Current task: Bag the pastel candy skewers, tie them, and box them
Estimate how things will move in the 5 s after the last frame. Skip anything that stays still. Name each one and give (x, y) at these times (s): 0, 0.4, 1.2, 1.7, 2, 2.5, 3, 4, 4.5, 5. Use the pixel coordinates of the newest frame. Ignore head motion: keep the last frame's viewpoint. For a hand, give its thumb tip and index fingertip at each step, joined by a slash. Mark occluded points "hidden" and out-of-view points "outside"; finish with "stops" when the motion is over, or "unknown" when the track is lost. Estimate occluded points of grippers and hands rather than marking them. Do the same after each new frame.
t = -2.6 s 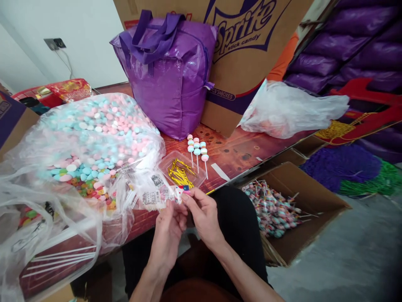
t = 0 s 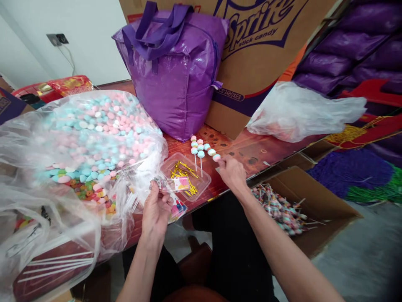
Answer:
pastel candy skewer: (212, 153) (214, 188) (197, 210) (191, 206) (186, 207) (181, 208) (177, 204) (170, 199) (166, 194) (162, 192)
clear printed candy wrapper: (170, 185) (169, 184) (172, 197) (167, 195) (166, 195) (167, 194) (171, 196) (167, 193) (164, 191) (162, 191)
left hand: (156, 178)/(159, 189) (158, 179)/(160, 189) (162, 188)/(162, 188) (159, 187)/(162, 189) (171, 192)/(176, 193) (172, 193)/(178, 194) (178, 195)/(183, 197) (172, 194)/(178, 194) (176, 198)/(181, 199) (175, 202)/(177, 194)
right hand: (221, 162)/(220, 163) (234, 205)/(229, 208) (220, 218)/(218, 227) (212, 214)/(209, 221) (203, 216)/(200, 222) (193, 216)/(194, 225) (191, 217)/(190, 228) (184, 212)/(181, 219) (184, 214)/(182, 224) (183, 216)/(181, 226)

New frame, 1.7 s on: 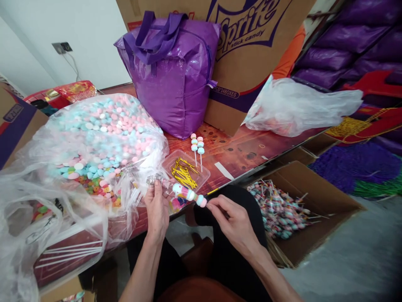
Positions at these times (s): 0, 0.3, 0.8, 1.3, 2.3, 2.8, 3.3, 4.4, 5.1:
pastel candy skewer: (190, 195) (186, 197) (181, 198) (177, 194) (170, 189) (167, 186) (163, 184) (145, 185) (150, 183)
clear printed candy wrapper: (168, 187) (167, 187) (168, 186) (172, 188) (168, 186) (166, 183) (163, 183) (149, 182) (153, 181)
left hand: (160, 180)/(163, 182) (171, 184)/(176, 186) (173, 185)/(178, 186) (178, 186)/(183, 189) (172, 185)/(179, 187) (177, 189)/(182, 191) (176, 192)/(178, 187) (150, 196)/(149, 204) (158, 194)/(157, 199)
right hand: (210, 203)/(208, 210) (202, 205)/(199, 212) (192, 205)/(194, 215) (191, 207)/(190, 217) (185, 203)/(182, 209) (184, 204)/(183, 214) (183, 206)/(182, 215) (190, 178)/(190, 181) (187, 175)/(185, 177)

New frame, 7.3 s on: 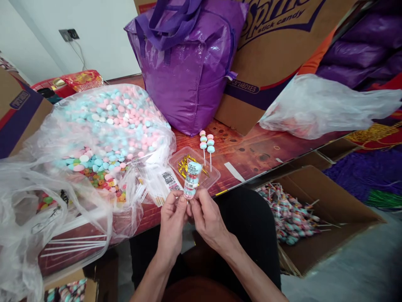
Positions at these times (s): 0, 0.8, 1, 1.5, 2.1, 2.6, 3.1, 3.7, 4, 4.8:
pastel candy skewer: (192, 182) (185, 177) (183, 176) (187, 176) (189, 202) (198, 191) (191, 191) (286, 189) hidden hidden
clear printed candy wrapper: (192, 179) (185, 175) (183, 173) (187, 174) (190, 207) (198, 187) (189, 187) (286, 186) hidden hidden
gold twist tie: (188, 200) (184, 195) (182, 194) (192, 202) (194, 200) (197, 212) (212, 213) (283, 222) hidden hidden
clear printed candy wrapper: (170, 180) (170, 180) (170, 180) (170, 180) (170, 180) (170, 180) (170, 180) (170, 180) (170, 180) (175, 190)
left hand: (187, 196)/(188, 199) (186, 196)/(183, 196) (186, 195)/(182, 195) (190, 195)/(188, 194) (175, 200)/(190, 216) (184, 199)/(200, 206) (213, 207)/(215, 205) (216, 202)/(207, 188) (172, 186)/(169, 180) (177, 193)/(172, 198)
right hand: (193, 200)/(193, 208) (197, 201)/(181, 198) (192, 202)/(180, 195) (195, 199)/(185, 199) (198, 201)/(193, 209) (204, 211)/(198, 216) (219, 220)/(208, 220) (296, 229)/(285, 229) (317, 221)/(315, 219) (190, 201)/(188, 201)

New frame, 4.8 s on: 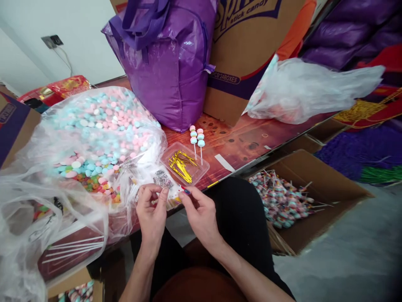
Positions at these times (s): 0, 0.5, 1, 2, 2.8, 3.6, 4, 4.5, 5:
pastel candy skewer: (200, 138) (200, 138) (200, 138) (200, 136) (192, 186) (194, 185) (190, 187) (189, 190) (183, 194)
clear printed candy wrapper: (167, 186) (165, 189) (170, 188) (160, 179) (155, 179) (156, 182) (155, 182) (156, 182) (162, 185)
left hand: (166, 188)/(163, 194) (176, 186)/(174, 188) (168, 184)/(169, 187) (151, 171)/(152, 178) (145, 174)/(148, 181) (146, 176)/(149, 183) (145, 176)/(150, 185) (147, 176)/(150, 183) (151, 178)/(153, 180)
right hand: (179, 195)/(178, 195) (189, 187)/(194, 202) (192, 184)/(197, 199) (206, 142)/(205, 144) (225, 199)/(220, 203) (226, 199)/(222, 203) (221, 201)/(217, 205) (223, 204)/(217, 207) (214, 203)/(211, 207)

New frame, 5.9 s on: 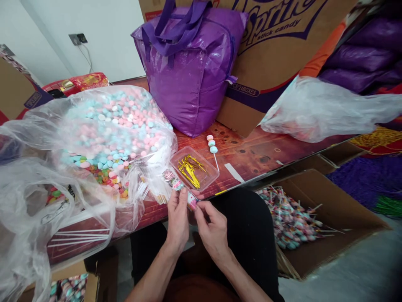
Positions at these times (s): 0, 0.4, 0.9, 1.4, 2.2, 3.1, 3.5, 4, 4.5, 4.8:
pastel candy skewer: (183, 191) (177, 188) (174, 186) (176, 183) (163, 179) (166, 174) (167, 172) (183, 176) (185, 175) (187, 177)
clear printed candy wrapper: (180, 188) (177, 187) (173, 184) (175, 181) (162, 176) (165, 170) (167, 169) (184, 172) (186, 171) (188, 174)
gold twist tie: hidden hidden hidden hidden hidden hidden (188, 168) (176, 190) (175, 189) (185, 198)
left hand: (185, 187)/(191, 190) (178, 185)/(185, 187) (182, 191)/(186, 189) (187, 197)/(193, 194) (167, 192)/(167, 195) (168, 186)/(162, 187) (170, 185)/(164, 186) (182, 191)/(179, 193) (182, 189)/(179, 195) (184, 195)/(181, 197)
right hand: (195, 207)/(192, 213) (195, 213)/(193, 222) (189, 209)/(187, 219) (188, 201)/(186, 212) (197, 172)/(196, 175) (195, 170)/(192, 171) (192, 172)/(189, 174) (185, 192)/(183, 196) (188, 194)/(186, 198) (188, 195)/(190, 199)

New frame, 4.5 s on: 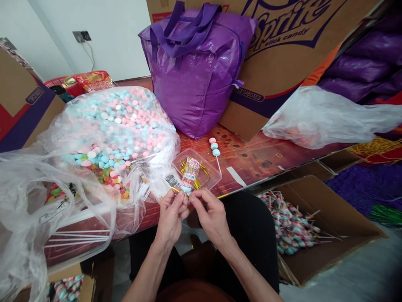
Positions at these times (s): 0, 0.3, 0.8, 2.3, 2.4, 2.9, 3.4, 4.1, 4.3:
pastel candy skewer: (190, 177) (192, 180) (195, 182) (190, 176) (190, 177) (188, 177) (183, 235) (187, 190) (222, 184)
clear printed candy wrapper: (190, 174) (192, 176) (196, 179) (191, 173) (191, 174) (188, 174) (181, 238) (184, 187) (221, 181)
gold twist tie: (179, 191) (189, 201) (192, 203) (189, 201) (188, 202) (191, 201) (192, 198) (200, 208) (232, 211)
left hand: (187, 191)/(182, 197) (189, 198)/(185, 199) (194, 196)/(190, 195) (189, 196)/(186, 197) (188, 195)/(186, 196) (188, 194)/(185, 198) (164, 190)/(184, 214) (204, 204)/(202, 201) (203, 198)/(203, 192)
right hand: (192, 197)/(189, 201) (192, 198)/(194, 202) (194, 197)/(192, 199) (194, 198)/(184, 197) (194, 197)/(185, 197) (195, 199)/(185, 199) (199, 199)/(195, 207) (204, 214)/(197, 216) (236, 218)/(232, 219)

